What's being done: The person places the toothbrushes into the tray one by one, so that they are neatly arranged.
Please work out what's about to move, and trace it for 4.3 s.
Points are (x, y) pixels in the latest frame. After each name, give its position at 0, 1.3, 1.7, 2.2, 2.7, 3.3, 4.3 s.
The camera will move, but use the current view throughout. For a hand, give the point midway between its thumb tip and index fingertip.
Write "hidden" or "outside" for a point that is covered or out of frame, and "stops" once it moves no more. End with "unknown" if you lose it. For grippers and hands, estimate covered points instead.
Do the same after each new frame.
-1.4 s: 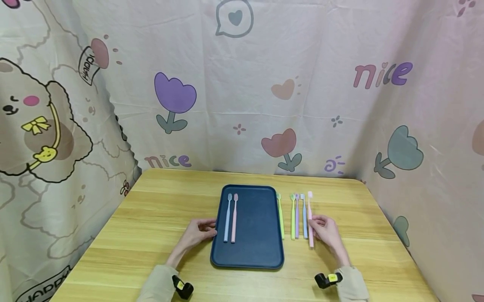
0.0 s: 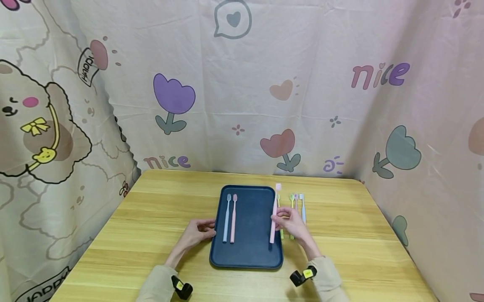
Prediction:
pink toothbrush: (275, 214) (251, 215) (246, 216) (243, 217) stops
right hand: (268, 218) (244, 220) (239, 221) (237, 222) stops

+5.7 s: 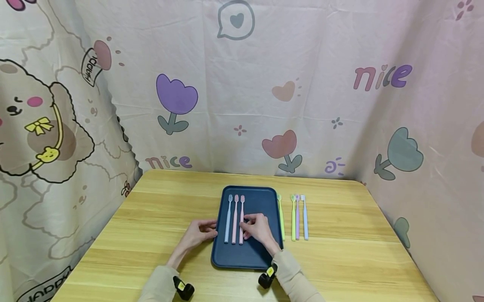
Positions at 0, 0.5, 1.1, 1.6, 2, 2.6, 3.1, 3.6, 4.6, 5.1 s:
right hand: (236, 222) (236, 222) (235, 222) (236, 222) (249, 219) (302, 217) (302, 219) stops

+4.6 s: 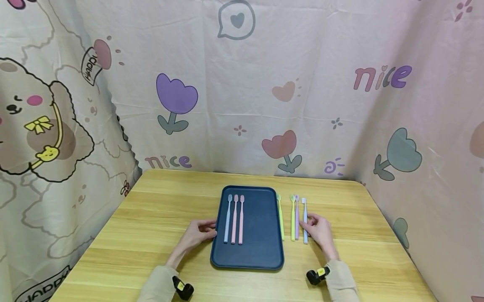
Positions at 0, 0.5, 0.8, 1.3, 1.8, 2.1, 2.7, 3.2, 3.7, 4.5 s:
light blue toothbrush: (306, 221) (305, 221) (306, 221) (305, 221) (305, 221) (306, 220) (306, 218) (298, 214) (283, 214) (262, 216)
right hand: (300, 221) (302, 221) (302, 221) (301, 221) (302, 222) (302, 222) (302, 218) (294, 217) (277, 217) (256, 218)

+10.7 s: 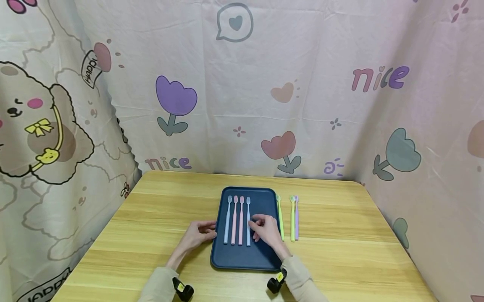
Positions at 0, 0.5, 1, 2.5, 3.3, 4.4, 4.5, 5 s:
right hand: (245, 222) (274, 217) (297, 218) stops

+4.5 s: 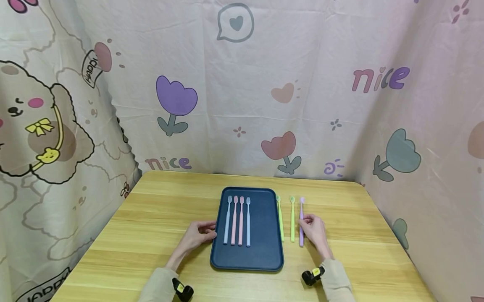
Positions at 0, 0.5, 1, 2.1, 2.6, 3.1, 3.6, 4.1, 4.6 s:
purple toothbrush: (301, 221) (302, 220) (302, 216) (270, 218) (263, 219) (259, 220) (257, 221) stops
right hand: (297, 223) (298, 221) (297, 217) (264, 221) (257, 223) (253, 223) stops

